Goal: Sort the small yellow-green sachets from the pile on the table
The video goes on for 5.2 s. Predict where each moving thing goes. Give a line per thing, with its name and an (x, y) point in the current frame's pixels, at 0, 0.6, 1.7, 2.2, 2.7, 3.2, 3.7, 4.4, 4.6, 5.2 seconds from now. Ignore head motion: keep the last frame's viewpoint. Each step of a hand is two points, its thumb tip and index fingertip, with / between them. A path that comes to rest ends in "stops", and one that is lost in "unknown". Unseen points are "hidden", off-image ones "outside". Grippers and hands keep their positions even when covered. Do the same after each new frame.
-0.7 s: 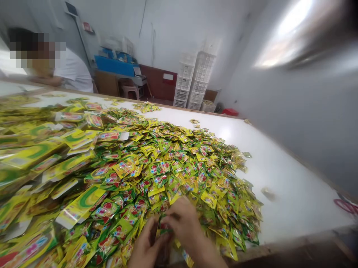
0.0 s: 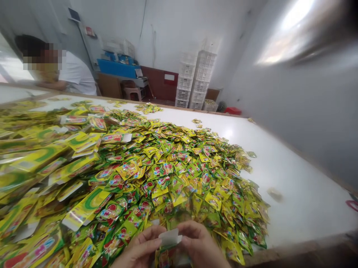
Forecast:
yellow-green carton with white flap: (169, 246) (166, 246) (159, 252) (162, 256) hidden hidden hidden hidden hidden hidden
yellow-green carton with white flap: (87, 208) (87, 208) (87, 208) (87, 208) (87, 208) (87, 208) (87, 208) (87, 209) (58, 220) (171, 248)
bunch of yellow-green sachets: hidden hidden hidden hidden (182, 227) (175, 221) (149, 251) (173, 235) (178, 232) (195, 220)
left hand: (160, 240)/(165, 231) (170, 233)/(164, 239) (162, 229)/(164, 229) (163, 246)/(166, 237) unknown
right hand: (183, 239)/(177, 230) (170, 251)/(171, 241) (165, 232)/(165, 229) (170, 242)/(166, 240) (194, 224)/(190, 224) (179, 220)/(174, 216) (151, 246)/(154, 244) unknown

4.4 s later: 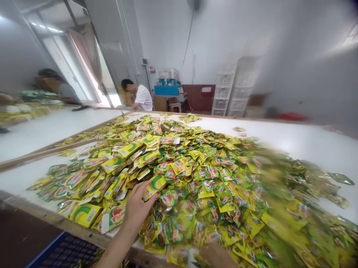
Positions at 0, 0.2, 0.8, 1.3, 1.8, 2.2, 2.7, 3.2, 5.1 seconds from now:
yellow-green carton with white flap: (154, 187) (143, 187) (223, 250) (222, 255) (225, 260) (229, 267) (227, 264) outside hidden
bunch of yellow-green sachets: (224, 235) (230, 234) (250, 229) (223, 233) (230, 243) (229, 246) hidden hidden hidden
left hand: (153, 191)/(151, 180) (150, 193)/(147, 188) (223, 243)/(220, 232) (227, 252)/(224, 225) outside/(236, 256) (230, 257)/(232, 242) (222, 247)/(228, 241) (231, 259)/(236, 260) (167, 225)/(170, 221)

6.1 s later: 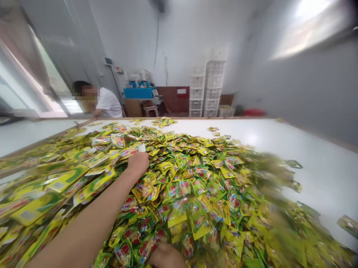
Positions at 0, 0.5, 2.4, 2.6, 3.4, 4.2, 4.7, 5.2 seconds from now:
yellow-green carton with white flap: (132, 152) (159, 248) outside outside outside outside outside outside
bunch of yellow-green sachets: (154, 249) (196, 230) hidden hidden hidden hidden hidden hidden
left hand: (151, 158)/(148, 155) (152, 212)/(152, 218) unknown
right hand: outside (196, 235)/(194, 223) outside outside outside outside outside outside

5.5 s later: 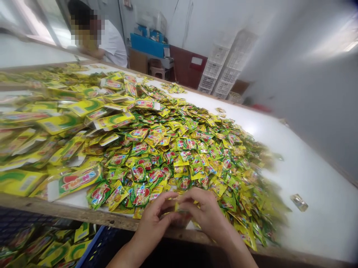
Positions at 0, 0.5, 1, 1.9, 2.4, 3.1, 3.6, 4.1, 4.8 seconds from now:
bunch of yellow-green sachets: hidden hidden hidden hidden hidden hidden (197, 165) (202, 182) (188, 208)
left hand: (179, 212)/(179, 197) (178, 207)/(177, 206) (180, 207)/(178, 204) (183, 207)/(179, 203) (182, 206)/(179, 204) (179, 213)/(183, 208) unknown
right hand: (181, 204)/(178, 205) (184, 202)/(181, 206) (188, 203)/(182, 204) (189, 203)/(183, 203) (189, 201)/(184, 201) (190, 214)/(180, 209) (201, 167)/(196, 159) (197, 189)/(198, 174) (189, 220)/(186, 202)

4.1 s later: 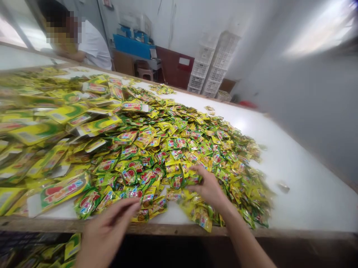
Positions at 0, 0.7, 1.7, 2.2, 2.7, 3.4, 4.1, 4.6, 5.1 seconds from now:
yellow-green carton with red logo: (62, 192) (62, 192) (62, 192) (52, 198) (121, 193) (197, 207) (200, 214) (188, 216) (191, 207)
bunch of yellow-green sachets: (192, 179) (180, 205) (173, 201) (177, 204) (181, 207) (201, 197) hidden hidden hidden
right hand: (189, 187)/(188, 172) (181, 216)/(177, 200) (175, 200)/(175, 193) unknown

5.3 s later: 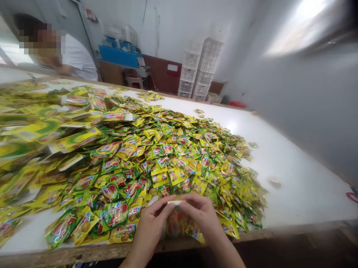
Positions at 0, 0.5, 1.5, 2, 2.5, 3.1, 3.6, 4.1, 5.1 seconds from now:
yellow-green carton with white flap: hidden hidden hidden hidden hidden hidden hidden (15, 193) (157, 219)
bunch of yellow-green sachets: hidden hidden hidden hidden (191, 174) (159, 207) (162, 213) (166, 219) hidden
left hand: (175, 203)/(176, 196) (177, 214)/(179, 203) (179, 218)/(183, 211) unknown
right hand: (182, 203)/(179, 200) (183, 213)/(181, 206) (187, 212)/(182, 213) (183, 147)/(184, 141) (188, 170)/(193, 173) (163, 212)/(161, 212) unknown

